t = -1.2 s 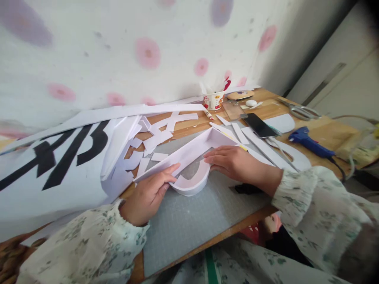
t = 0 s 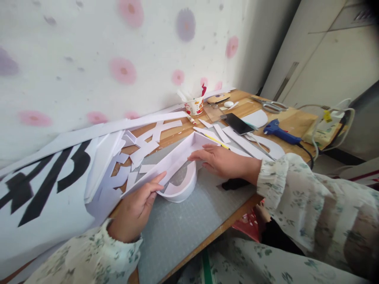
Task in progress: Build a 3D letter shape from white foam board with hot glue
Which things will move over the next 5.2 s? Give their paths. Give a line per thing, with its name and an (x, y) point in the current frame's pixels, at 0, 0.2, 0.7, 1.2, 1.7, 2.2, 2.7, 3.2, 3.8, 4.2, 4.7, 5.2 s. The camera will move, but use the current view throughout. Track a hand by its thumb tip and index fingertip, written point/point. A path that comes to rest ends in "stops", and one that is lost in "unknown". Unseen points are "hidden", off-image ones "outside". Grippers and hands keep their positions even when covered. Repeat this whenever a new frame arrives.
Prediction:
curved white foam board strip: (183, 194) (184, 193) (184, 195) (184, 196) (181, 197) (182, 195) (182, 195) (186, 196) (184, 204) (183, 191) (215, 183) (226, 186)
black utility knife: (235, 184) (235, 184) (235, 184) (235, 184) (235, 184) (235, 184) (235, 184) (235, 184) (235, 184) (235, 184) (251, 195) (254, 245)
left hand: (157, 193)/(163, 190) (158, 193)/(163, 189) (158, 192)/(166, 189) (155, 192)/(167, 189) (155, 193)/(168, 188) (159, 194)/(167, 184) (157, 199)/(168, 188) (159, 214)/(168, 181) (152, 206)/(166, 193) (160, 200)/(164, 195) (198, 195)/(198, 194) (209, 206)/(206, 213)
right hand: (203, 163)/(190, 159) (202, 165)/(191, 161) (202, 166)/(192, 165) (206, 177)/(201, 175) (198, 188)/(190, 184) (200, 187)/(192, 185) (201, 185)/(193, 184) (208, 187)/(198, 180) (205, 192)/(197, 186) (226, 172)/(216, 159) (269, 201)/(252, 196) (266, 262)/(240, 219)

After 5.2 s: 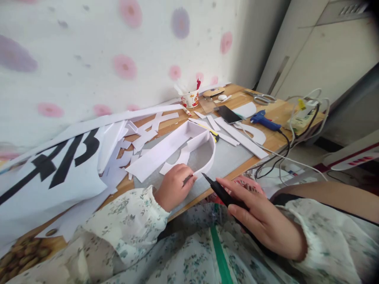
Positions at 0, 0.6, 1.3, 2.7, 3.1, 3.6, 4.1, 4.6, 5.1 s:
black utility knife: (226, 199) (219, 195) (225, 203) (207, 184) (209, 189) (209, 192) (209, 191) (212, 200) (223, 200)
small white foam board offcut: hidden hidden hidden hidden hidden hidden (196, 175) (169, 161) hidden
left hand: (196, 175)/(193, 182) (197, 176)/(192, 183) (196, 176)/(192, 183) (197, 176)/(191, 184) (196, 176)/(192, 183) (196, 176)/(192, 183) (196, 176)/(191, 183) (170, 158)/(168, 165) (194, 174)/(192, 165)
right hand: (231, 205)/(216, 181) (222, 201)/(207, 181) (221, 197)/(217, 174) (222, 199)/(205, 176) (221, 200)/(205, 178) (220, 201)/(206, 181) (217, 197)/(206, 180) (221, 205)/(204, 185) (230, 204)/(211, 182)

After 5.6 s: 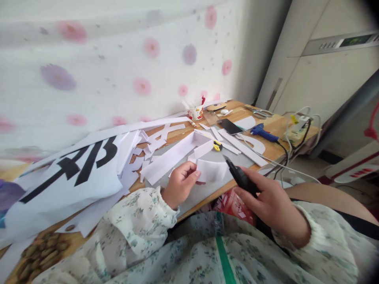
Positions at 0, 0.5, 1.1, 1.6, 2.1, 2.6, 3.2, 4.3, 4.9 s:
curved white foam board strip: (211, 171) (208, 182) (200, 173) (203, 177) (205, 180) (197, 174) (198, 173) (201, 181) (202, 183)
black utility knife: (244, 181) (235, 193) (230, 175) (224, 180) (224, 175) (232, 166) (233, 184) (221, 190) (220, 192)
left hand: (200, 171)/(199, 176) (210, 184)/(215, 175) (207, 179)/(207, 161) (203, 182)/(207, 170) (204, 183)/(207, 174) (209, 186)/(213, 177) (211, 185)/(208, 167) (203, 184)/(210, 170) (205, 186)/(212, 173)
right hand: (237, 187)/(230, 171) (218, 188)/(220, 191) (231, 178)/(231, 178) (231, 181)/(230, 181) (229, 174)/(230, 176) (229, 168)/(231, 169) (226, 180)/(228, 186) (218, 192)/(228, 204) (217, 196)/(229, 208)

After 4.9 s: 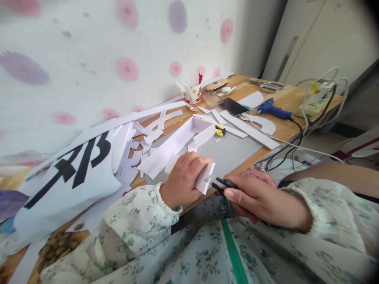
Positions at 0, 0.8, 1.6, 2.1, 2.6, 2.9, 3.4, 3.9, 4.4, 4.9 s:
curved white foam board strip: (204, 177) (203, 169) (204, 175) (207, 179) (185, 168) (184, 166) (175, 156) (194, 163) (197, 167) (184, 164)
black utility knife: (226, 186) (236, 182) (229, 171) (236, 161) (235, 177) (227, 158) (223, 141) (212, 159) (214, 155) (230, 148)
left hand: (208, 179)/(214, 164) (203, 173)/(208, 160) (202, 175)/(209, 162) (203, 178)/(212, 166) (179, 165)/(191, 148) (169, 163)/(181, 143) (189, 159)/(193, 147) (195, 166)/(200, 151) (195, 168)/(201, 157) (192, 168)/(202, 157)
right hand: (222, 191)/(236, 203) (230, 195)/(220, 179) (224, 179)/(232, 175) (230, 166)/(237, 167) (218, 176)/(216, 161) (214, 168)/(212, 158) (213, 148)/(216, 149) (218, 158)/(217, 159) (219, 152)/(221, 154) (219, 155)/(219, 154)

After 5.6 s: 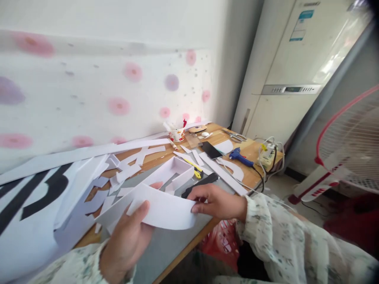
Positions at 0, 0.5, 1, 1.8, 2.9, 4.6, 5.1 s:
curved white foam board strip: (165, 209) (170, 208) (133, 183) (158, 205) (157, 207) (151, 201) (150, 198)
blue hot glue gun: (240, 158) (235, 155) (228, 162) (204, 184) (204, 187) hidden hidden
left hand: (150, 199)/(155, 188) (155, 212)/(151, 207) (141, 210)/(140, 201) (152, 232)/(160, 237) (153, 233)/(159, 237) (149, 227)/(159, 219) (148, 225)/(154, 224)
right hand: (190, 215)/(187, 212) (234, 152)/(235, 153) unknown

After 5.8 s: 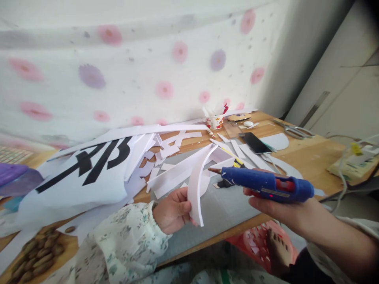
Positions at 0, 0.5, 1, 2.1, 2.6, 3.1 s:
blue hot glue gun: (266, 185) (264, 185) (265, 185) (271, 174) (274, 170) (276, 167)
right hand: (249, 201)/(243, 187) (247, 198)/(244, 191) (248, 196)/(245, 191) (254, 185)/(256, 183) (256, 180)/(259, 180) (260, 177)/(266, 180)

